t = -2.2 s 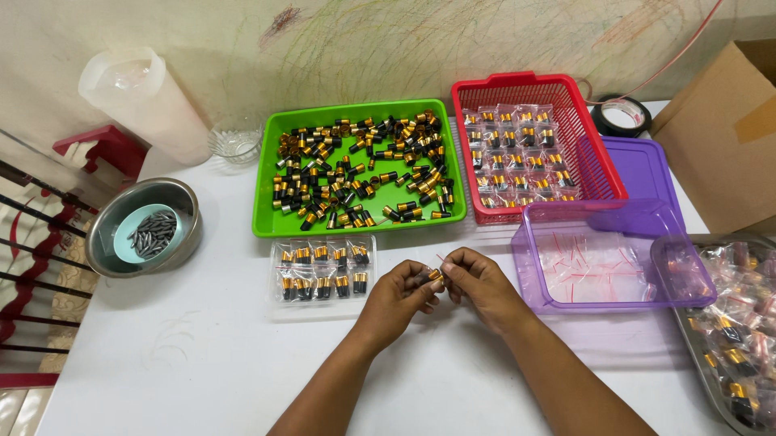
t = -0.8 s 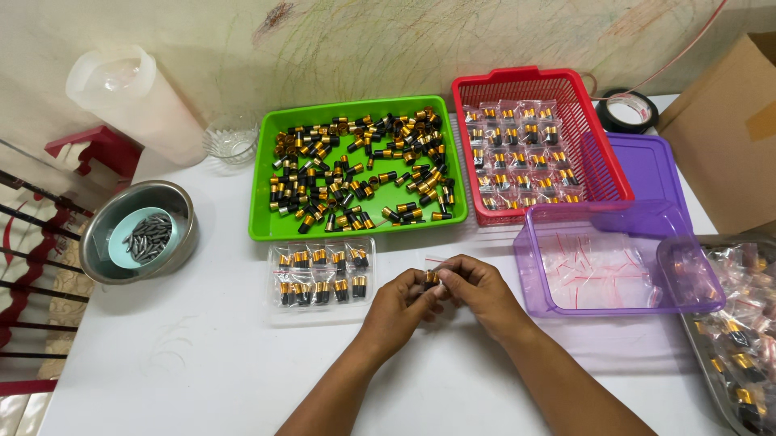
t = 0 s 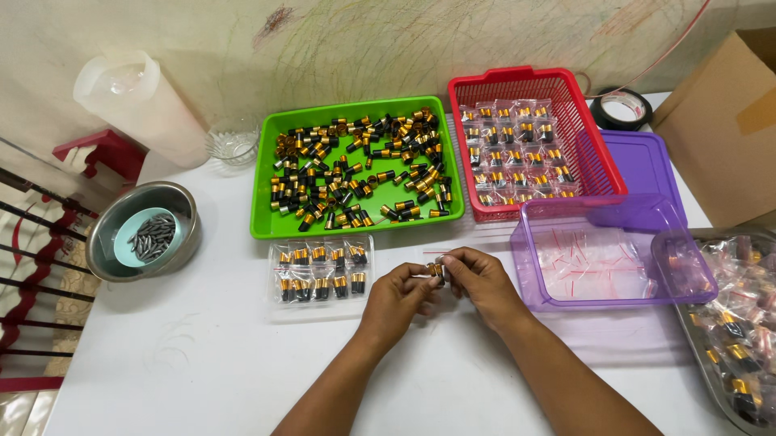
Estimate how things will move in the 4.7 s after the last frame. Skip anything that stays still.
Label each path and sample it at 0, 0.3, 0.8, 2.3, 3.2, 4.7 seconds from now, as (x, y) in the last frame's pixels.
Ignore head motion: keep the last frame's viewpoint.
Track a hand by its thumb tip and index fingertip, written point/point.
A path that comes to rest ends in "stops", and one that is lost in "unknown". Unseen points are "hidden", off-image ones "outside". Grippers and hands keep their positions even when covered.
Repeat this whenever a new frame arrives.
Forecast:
left hand: (436, 281)/(434, 274) (423, 269)/(431, 266) (419, 265)/(426, 265) (441, 288)/(436, 269) (441, 296)/(439, 270) (426, 267)/(423, 267)
right hand: (445, 258)/(437, 263) (441, 262)/(433, 266) (433, 283)/(433, 282) (435, 276)/(427, 268) (435, 285)/(429, 279) (429, 285)/(431, 282)

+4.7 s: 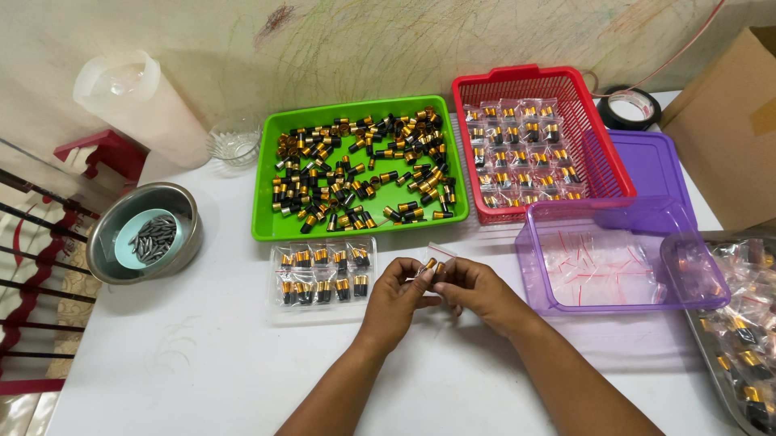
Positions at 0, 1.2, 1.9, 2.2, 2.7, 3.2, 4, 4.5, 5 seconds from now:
small zip bag of black-and-gold parts: (433, 266) (435, 269) (439, 271) (437, 270) (441, 276) (448, 274) (405, 258) (351, 257) (347, 257)
left hand: (430, 270)/(427, 270) (434, 273)/(435, 271) (439, 276)/(437, 271) (438, 275)/(437, 270) (438, 277)/(436, 280) (449, 287)/(435, 276) (455, 301)/(453, 293) (452, 305)/(445, 303) (450, 285)/(443, 271)
right hand: (433, 288)/(435, 286) (440, 272)/(436, 276) (433, 288)/(439, 292) (438, 277)/(440, 276) (445, 268)/(440, 273) (456, 263)/(451, 266) (418, 255)/(414, 251) (344, 271)/(347, 273) (345, 268)/(346, 264)

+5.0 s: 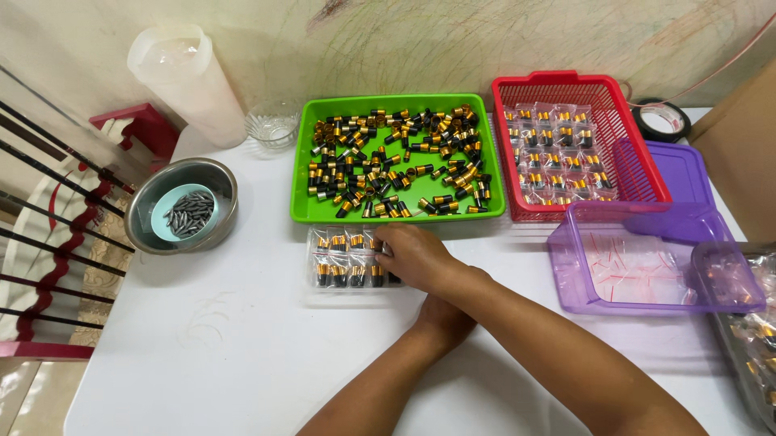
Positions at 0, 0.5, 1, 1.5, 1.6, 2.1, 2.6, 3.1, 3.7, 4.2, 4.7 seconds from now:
left hand: (489, 278)/(481, 265) (472, 262)/(459, 233) (489, 287)/(439, 238) (485, 276)/(427, 227) (478, 273)/(421, 229) (478, 279)/(480, 245) (409, 249)/(351, 212) (398, 234)/(354, 202) (436, 253)/(492, 259) (408, 243)/(481, 247) (406, 244)/(480, 248)
right hand: (382, 256)/(382, 252) (421, 274)/(419, 236) (452, 364)/(437, 283) (447, 378)/(433, 301) (447, 379)/(433, 304) (494, 289)/(530, 228) (455, 369)/(458, 286) (439, 377)/(435, 296) (467, 366)/(465, 278) (434, 341)/(446, 263) (410, 333)/(424, 267)

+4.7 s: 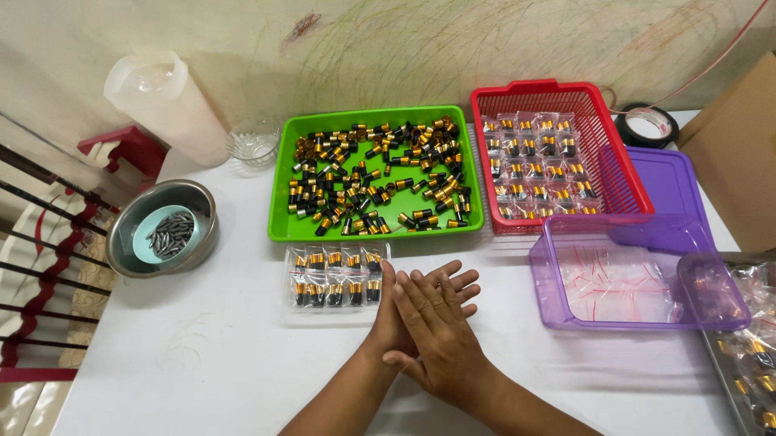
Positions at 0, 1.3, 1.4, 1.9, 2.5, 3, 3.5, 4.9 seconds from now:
left hand: (382, 262)/(460, 263) (463, 295)/(467, 280) (460, 302)/(513, 306) (432, 292)/(495, 298) (454, 294)/(479, 311) (467, 310)/(471, 303) (435, 189)/(433, 187) (421, 178)/(433, 174)
right hand: (382, 356)/(395, 287) (458, 346)/(468, 309) (451, 345)/(462, 282) (435, 329)/(444, 258) (440, 320)/(443, 265) (446, 307)/(451, 261) (437, 315)/(436, 278) (440, 319)/(438, 293)

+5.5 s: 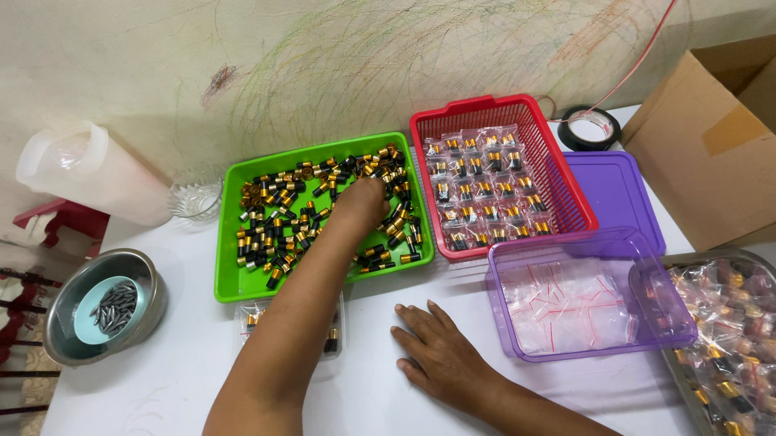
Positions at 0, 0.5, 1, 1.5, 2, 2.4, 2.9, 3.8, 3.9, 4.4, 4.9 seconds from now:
small black-and-gold cylindrical part: hidden hidden hidden hidden (384, 272) (388, 318) (403, 330) (401, 320) (400, 322) (406, 336) (406, 327)
small black-and-gold cylindrical part: hidden hidden hidden hidden (391, 269) (393, 316) (398, 318) (408, 321) (406, 322) (401, 324) (411, 325)
left hand: (381, 204)/(379, 205) (374, 172)/(372, 176) (403, 177)/(396, 175) (390, 164)/(386, 173) (393, 276)/(402, 281) (409, 317)/(419, 311) (404, 324)/(405, 320) (400, 326)/(407, 316) (403, 326)/(412, 321) (406, 328)/(410, 336) (415, 329)/(418, 328)
right hand: (399, 361)/(393, 334) (398, 362)/(393, 333) (399, 360)/(392, 332) (400, 358)/(394, 332) (413, 342)/(411, 310) (412, 326)/(386, 307) (409, 330)/(399, 324) (407, 341)/(403, 309) (405, 346)/(399, 314) (406, 349)/(399, 317) (405, 351)/(395, 319)

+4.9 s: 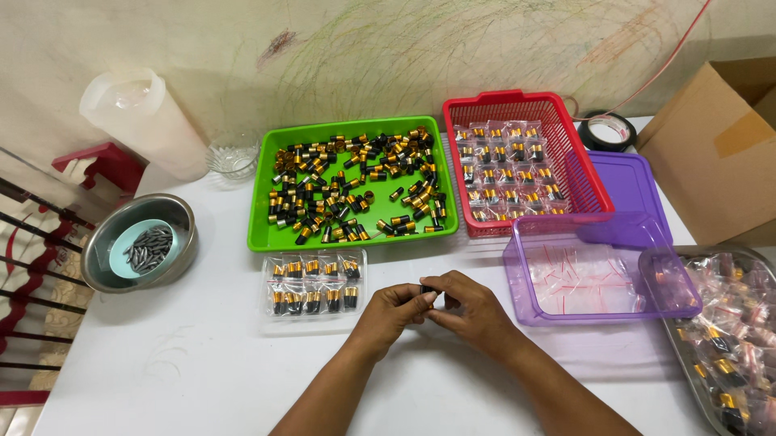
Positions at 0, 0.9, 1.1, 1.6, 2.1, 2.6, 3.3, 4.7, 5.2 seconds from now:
small black-and-gold cylindrical part: (428, 292) (428, 304) (430, 295) (426, 296) hidden hidden (415, 313) hidden hidden
small black-and-gold cylindrical part: (433, 291) (427, 290) (433, 291) (439, 295) (451, 285) (454, 281) (439, 280) hidden hidden
left hand: (435, 295)/(437, 297) (428, 294)/(429, 303) (432, 297)/(441, 302) (434, 303)/(426, 301) (424, 303)/(416, 305) (417, 310)/(412, 307) (430, 305)/(418, 275) (431, 293)/(429, 314) (432, 293)/(428, 314)
right hand: (426, 312)/(420, 280) (426, 319)/(428, 269) (438, 305)/(427, 272) (437, 297)/(434, 299) (446, 290)/(461, 298) (449, 287)/(450, 279) (445, 285)/(443, 283) (437, 298)/(437, 299) (438, 294)/(439, 298)

